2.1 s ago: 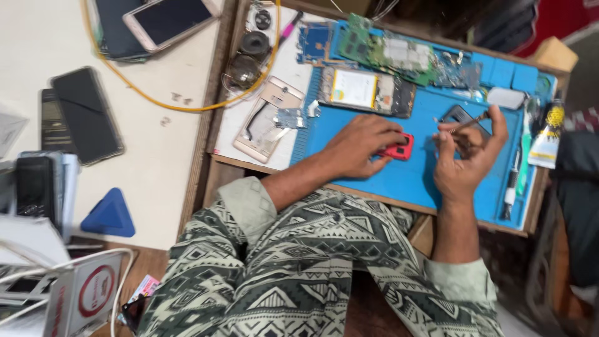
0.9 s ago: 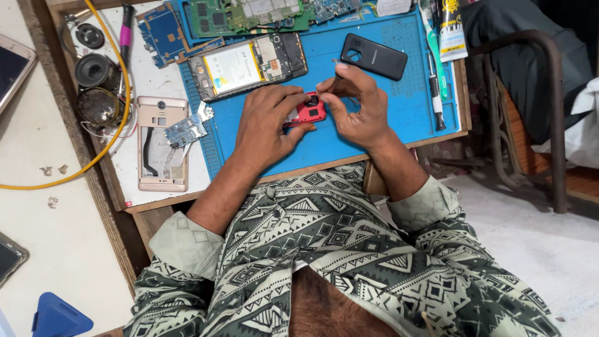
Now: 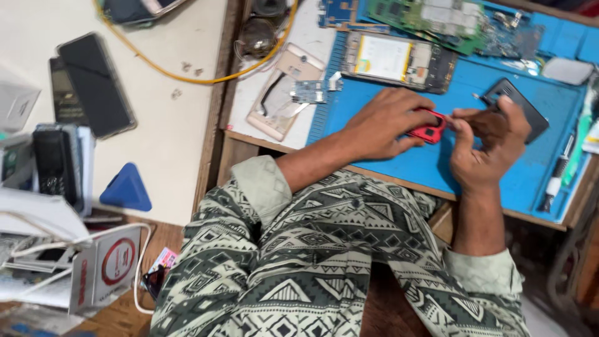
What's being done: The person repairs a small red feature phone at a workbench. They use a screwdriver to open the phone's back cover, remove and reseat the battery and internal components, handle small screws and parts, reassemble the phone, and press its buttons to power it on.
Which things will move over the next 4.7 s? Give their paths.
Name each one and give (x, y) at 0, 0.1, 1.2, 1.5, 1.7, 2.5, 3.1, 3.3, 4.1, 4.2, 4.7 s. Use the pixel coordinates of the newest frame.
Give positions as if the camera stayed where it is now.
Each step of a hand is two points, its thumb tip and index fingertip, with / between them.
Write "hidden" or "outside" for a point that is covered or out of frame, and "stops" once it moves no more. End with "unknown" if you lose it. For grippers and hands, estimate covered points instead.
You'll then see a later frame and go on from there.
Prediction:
slim metal precision screwdriver: (473, 115) (471, 114) (478, 114) (483, 118) (486, 123) (485, 129) (482, 129) (482, 129) (488, 136) stops
left hand: (420, 148)/(434, 120) (418, 149)/(432, 121) (380, 58)/(376, 35) (304, 24)/(280, 3) (299, 19)/(280, 3) (280, 8)/outside (293, 21)/(269, 6) (292, 23)/(266, 9) (271, 86)/(251, 71) (271, 83)/(250, 72) (258, 77)/(250, 68)
right hand: (462, 117)/(502, 103) (459, 117)/(500, 102) (464, 128)/(489, 109) (470, 125)/(506, 105) (471, 127)/(507, 112) (469, 130)/(507, 116) (465, 131)/(502, 117) (464, 130)/(501, 118) (473, 138)/(511, 124) stops

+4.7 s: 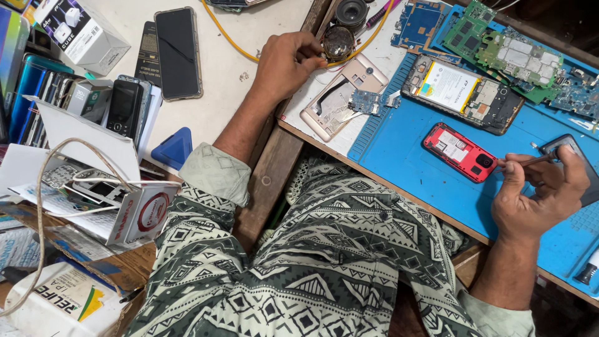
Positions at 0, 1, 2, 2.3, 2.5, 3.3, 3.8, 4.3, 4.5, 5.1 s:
slim metal precision screwdriver: (532, 161) (529, 160) (534, 162) (533, 162) (532, 162) (537, 161) (536, 160) (537, 165) (537, 166) (563, 183)
left hand: (323, 61)/(318, 52) (322, 62)/(320, 50) (320, 63)/(323, 58) (321, 63)/(322, 59) (318, 62)/(321, 58) (320, 60)/(317, 48) (317, 60)/(320, 54) (323, 59)/(322, 53) (320, 61)/(320, 55) (341, 81)/(340, 65)
right hand: (513, 162)/(556, 152) (513, 162)/(556, 151) (517, 160)/(560, 152) (516, 159)/(559, 151) (515, 159)/(558, 150) (518, 159)/(564, 150) (520, 161)/(568, 151) (520, 163)/(568, 154) (521, 163)/(568, 155) (549, 178)/outside

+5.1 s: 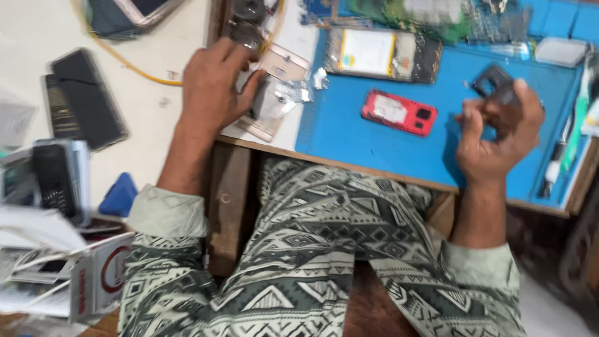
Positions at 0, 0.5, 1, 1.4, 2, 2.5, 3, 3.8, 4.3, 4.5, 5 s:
small red feature phone: (399, 113) (396, 116) (392, 127) (390, 125) (389, 125) (390, 126) (387, 126) (384, 128) (383, 130) (387, 132) (389, 137)
slim metal precision screwdriver: (487, 105) (480, 110) (395, 142) (413, 130) (426, 122) (401, 136) (375, 142) (376, 147) (411, 137) (408, 131) (397, 119)
left hand: (262, 74)/(255, 59) (374, 133)/(395, 86) (370, 149)/(383, 109) (368, 148)/(380, 105) (367, 149)/(382, 101) (367, 148)/(385, 96) (367, 146)/(383, 96) (365, 149)/(380, 102) (362, 148)/(380, 99) (363, 148)/(381, 97) (367, 148)/(394, 107)
right hand: (476, 104)/(514, 88) (477, 118)/(504, 96) (401, 143)/(401, 127) (419, 126)/(422, 123) (436, 121)/(434, 118) (415, 131)/(409, 123) (380, 140)/(389, 121) (377, 144)/(382, 122) (421, 121)/(428, 113) (416, 126)/(424, 114) (398, 132)/(414, 126)

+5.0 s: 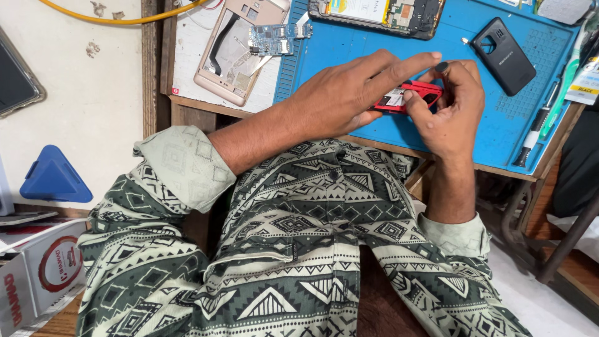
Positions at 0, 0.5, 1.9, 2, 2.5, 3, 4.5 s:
small red feature phone: (401, 96) (406, 100) (377, 112) (376, 106) (331, 46) (335, 46) (336, 47)
slim metal precision screwdriver: (440, 75) hidden (435, 82) (429, 87) (409, 116) stops
black phone back cover: (503, 56) (503, 56) (503, 56) (503, 56) (503, 56) (503, 67) (553, 84)
small flat phone battery: hidden hidden hidden hidden hidden (517, 59) outside
left hand: (379, 109)/(433, 60) (390, 104)/(446, 76) (361, 123)/(373, 99) (356, 133)/(368, 92) (340, 87)/(334, 40) (343, 84)/(336, 41) (339, 83)/(335, 25)
right hand: (409, 92)/(426, 85) (409, 95)/(429, 86) (423, 80)/(431, 79) (414, 86)/(421, 79) (471, 91)/(496, 78) (500, 100)/(530, 89) outside

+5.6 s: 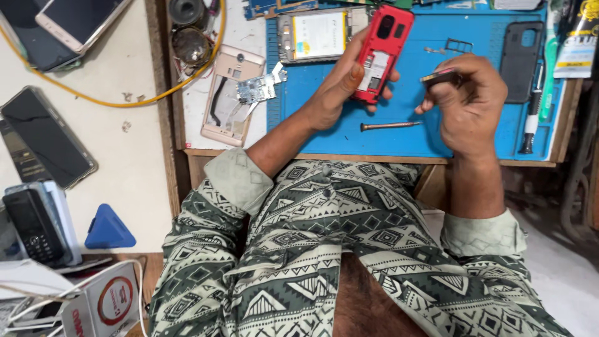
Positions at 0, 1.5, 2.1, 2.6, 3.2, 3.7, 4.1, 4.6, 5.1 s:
small red feature phone: (382, 54) (377, 48) (378, 52) (351, 62) (355, 74) (358, 61) (362, 55) stops
small flat phone battery: (440, 77) (454, 51) (402, 72) (373, 74) (371, 89) (373, 77) stops
left hand: (352, 69)/(376, 20) (386, 81)/(384, 40) (394, 90)/(399, 48) (372, 81)/(374, 52) (370, 97)/(371, 72) (373, 90)/(374, 53) (373, 91)/(374, 54) (373, 93)/(375, 59) (373, 94)/(376, 60)
right hand: (433, 81)/(443, 69) (463, 42)/(455, 36) (408, 56)/(400, 37) (460, 58)/(450, 52) (447, 54)/(444, 43) (432, 45)/(444, 40) (436, 54)/(442, 40) (435, 54)/(429, 35) (436, 57)/(438, 43)

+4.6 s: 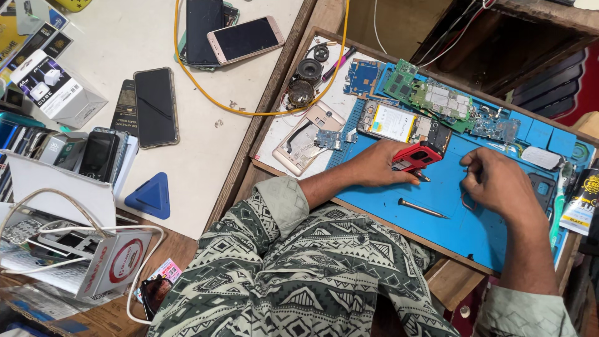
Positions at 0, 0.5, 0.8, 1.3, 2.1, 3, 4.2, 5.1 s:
small red feature phone: (415, 157) (415, 158) (415, 158) (416, 156) (414, 159) (411, 162) (417, 161) (408, 173)
small flat phone battery: (420, 176) (421, 176) (420, 176) (420, 175) (419, 176) (418, 176) (421, 177) (415, 188)
left hand: (416, 186)/(425, 162) (416, 187)/(424, 163) (415, 187)/(422, 163) (415, 187)/(424, 158) (414, 188)/(421, 161) (415, 188)/(425, 161) (416, 186)/(426, 161) (413, 198)/(418, 178)
right hand: (469, 178)/(468, 163) (470, 180)/(473, 171) (469, 180)/(474, 174) (470, 180)/(467, 164) (466, 183)/(466, 173) (466, 181)/(478, 173) (468, 178)/(475, 174) (436, 190)/(440, 187)

